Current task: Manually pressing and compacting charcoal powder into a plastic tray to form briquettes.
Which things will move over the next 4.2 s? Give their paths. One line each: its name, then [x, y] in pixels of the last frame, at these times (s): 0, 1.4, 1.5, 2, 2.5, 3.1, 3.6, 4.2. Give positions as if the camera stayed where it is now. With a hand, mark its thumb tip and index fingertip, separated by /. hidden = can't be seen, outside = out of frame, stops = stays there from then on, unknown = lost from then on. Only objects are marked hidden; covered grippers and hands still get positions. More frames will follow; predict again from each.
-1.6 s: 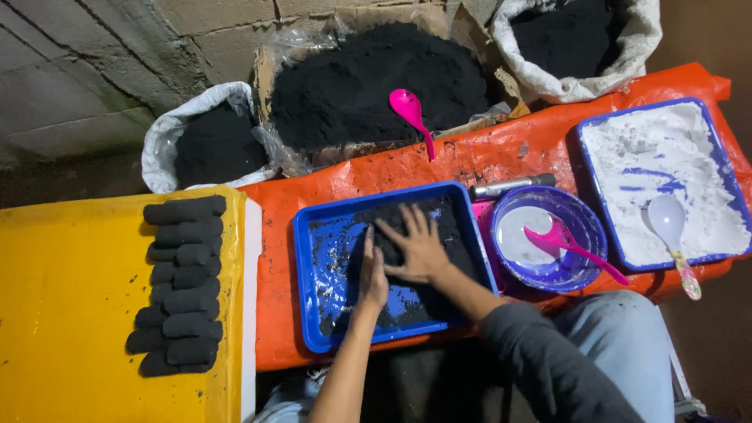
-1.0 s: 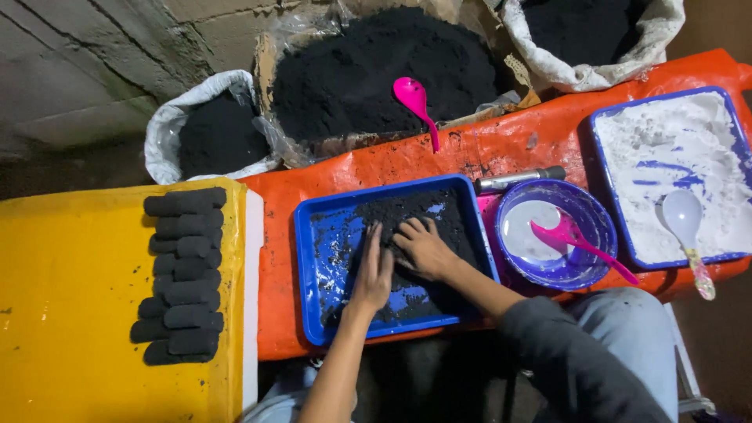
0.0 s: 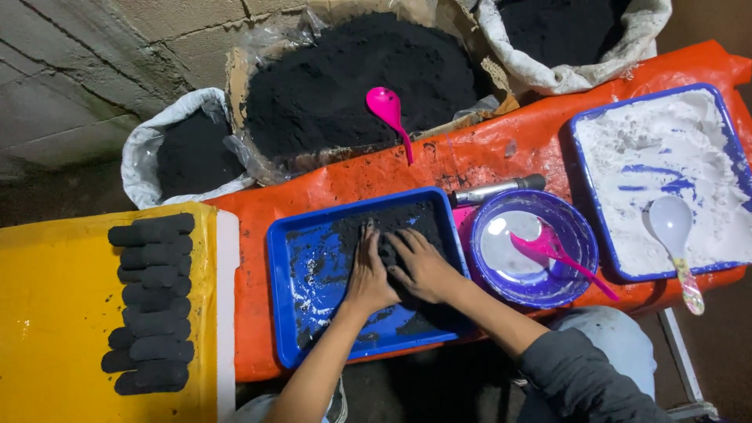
left hand: [416, 291]/[378, 232] [363, 241]/[352, 216] [365, 238]/[360, 213] [358, 254]/[359, 238] [385, 277]/[353, 240] [355, 246]/[365, 224] [356, 226]/[367, 206] [391, 234]/[385, 213]
right hand: [391, 268]/[386, 234] [400, 239]/[403, 215] [390, 245]/[389, 220] [379, 292]/[369, 258] [390, 256]/[390, 230] [375, 317]/[364, 254] [376, 268]/[374, 253] [381, 304]/[411, 230]

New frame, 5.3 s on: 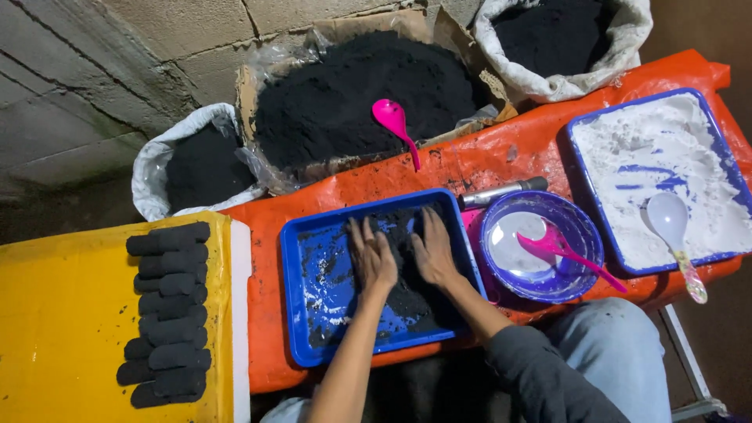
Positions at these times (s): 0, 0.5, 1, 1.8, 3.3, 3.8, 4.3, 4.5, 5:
damp black charcoal mixture: [404, 261] [413, 269] [406, 268] [417, 259] [431, 267] [413, 260] [422, 266] [416, 266] [399, 268]
left hand: [378, 234]/[365, 217] [394, 248]/[400, 225] [381, 249]/[379, 226] [411, 261]/[400, 233] [420, 277]/[427, 230] [406, 263]/[418, 256] [417, 283]/[413, 252] [422, 289]/[404, 262] [388, 276]/[376, 256]
right hand: [415, 235]/[423, 208] [398, 295]/[399, 252] [398, 279]/[391, 255] [420, 307]/[413, 273] [440, 305]/[428, 277] [444, 298]/[428, 266] [443, 293]/[435, 274] [425, 321]/[425, 240] [394, 314]/[383, 266]

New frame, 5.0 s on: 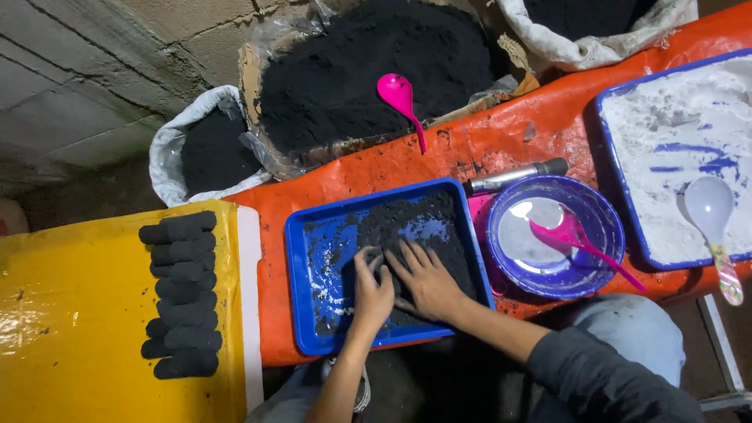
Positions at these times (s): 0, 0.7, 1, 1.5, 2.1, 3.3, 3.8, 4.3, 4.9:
damp black charcoal mixture: [399, 258] [407, 261] [422, 260] [428, 253] [421, 255] [409, 272] [416, 269] [409, 272] [412, 264]
left hand: [386, 269]/[375, 247] [385, 250]/[380, 235] [404, 231]/[387, 208] [441, 256]/[433, 226] [424, 242]/[422, 252] [391, 261]/[390, 232] [391, 259]/[392, 233] [377, 251]/[387, 229] [383, 254]/[386, 230]
right hand: [396, 303]/[385, 255] [415, 314]/[405, 254] [411, 307]/[411, 263] [443, 291]/[426, 271] [445, 263]/[435, 247] [405, 301]/[407, 242] [425, 256]/[417, 244] [398, 318]/[401, 246] [416, 258]/[409, 247]

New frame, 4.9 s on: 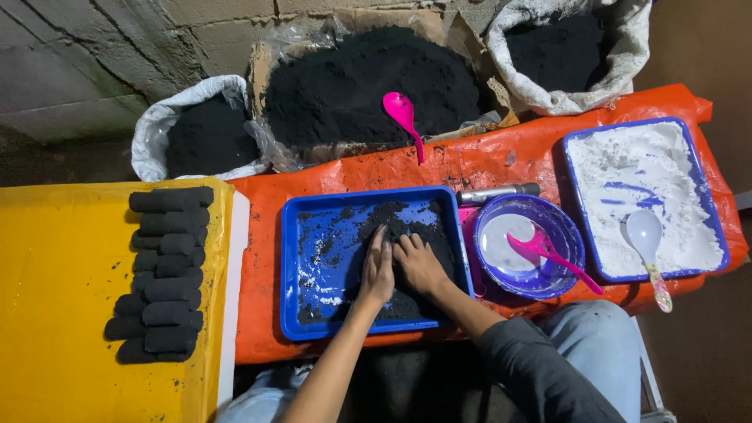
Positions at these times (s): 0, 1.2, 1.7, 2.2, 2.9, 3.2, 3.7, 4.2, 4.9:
damp black charcoal mixture: [403, 262] [405, 257] [405, 257] [402, 258] [398, 261] [396, 263] [396, 262] [390, 255] [388, 263]
left hand: [387, 243]/[386, 225] [378, 239]/[387, 227] [383, 247]/[383, 233] [391, 242]/[385, 225] [352, 250]/[357, 230] [356, 249]/[361, 231] [354, 249]/[361, 233] [363, 245]/[365, 227] [343, 243]/[357, 222]
right hand: [401, 261]/[395, 250] [396, 261]/[392, 251] [379, 288]/[391, 231] [393, 255]/[389, 249] [366, 271]/[364, 239] [376, 285]/[370, 253] [377, 269]/[374, 246] [372, 242]/[378, 211] [366, 288]/[357, 243]

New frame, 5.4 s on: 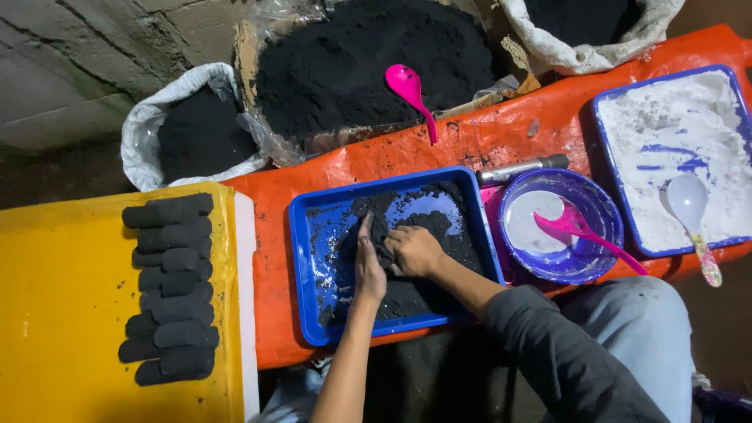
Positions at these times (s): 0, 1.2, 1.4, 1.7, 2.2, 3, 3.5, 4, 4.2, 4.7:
damp black charcoal mixture: [405, 255] [415, 254] [414, 252] [423, 250] [426, 252] [439, 250] [436, 248] [428, 252] [434, 256] [433, 258]
left hand: [363, 238]/[368, 213] [398, 237]/[388, 214] [402, 222]/[374, 201] [436, 236]/[423, 208] [409, 232]/[373, 213] [465, 226]/[452, 193] [458, 243]/[444, 235] [455, 233]/[433, 235] [419, 258]/[415, 232] [413, 323]/[406, 251]
right hand: [391, 266]/[386, 244] [435, 273]/[427, 238] [435, 259]/[430, 242] [442, 255]/[436, 247] [453, 282]/[443, 257] [456, 293]/[440, 265] [460, 299]/[455, 283] [457, 294]/[454, 280] [463, 286]/[456, 274] [473, 292]/[458, 262]

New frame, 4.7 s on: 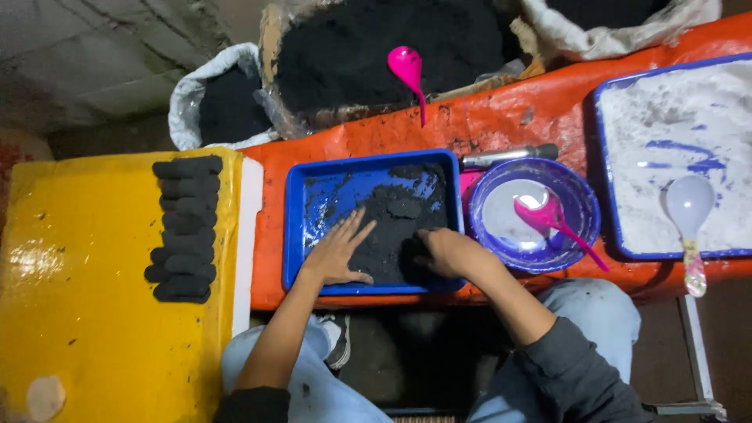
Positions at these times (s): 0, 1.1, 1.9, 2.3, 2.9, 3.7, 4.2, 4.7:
damp black charcoal mixture: [397, 230] [405, 211] stops
left hand: [374, 285]/[377, 222] [430, 259]/[443, 223] [376, 285]/[400, 231] [368, 285]/[394, 230] [420, 276]/[441, 215] [373, 283]/[396, 229] [399, 274]/[398, 230] [402, 238]/[399, 230]
right hand: [423, 263]/[419, 236] [420, 256]/[434, 237] [434, 249]/[432, 236] [430, 247]/[432, 233] [427, 246]/[435, 239] [429, 246]/[434, 246] stops

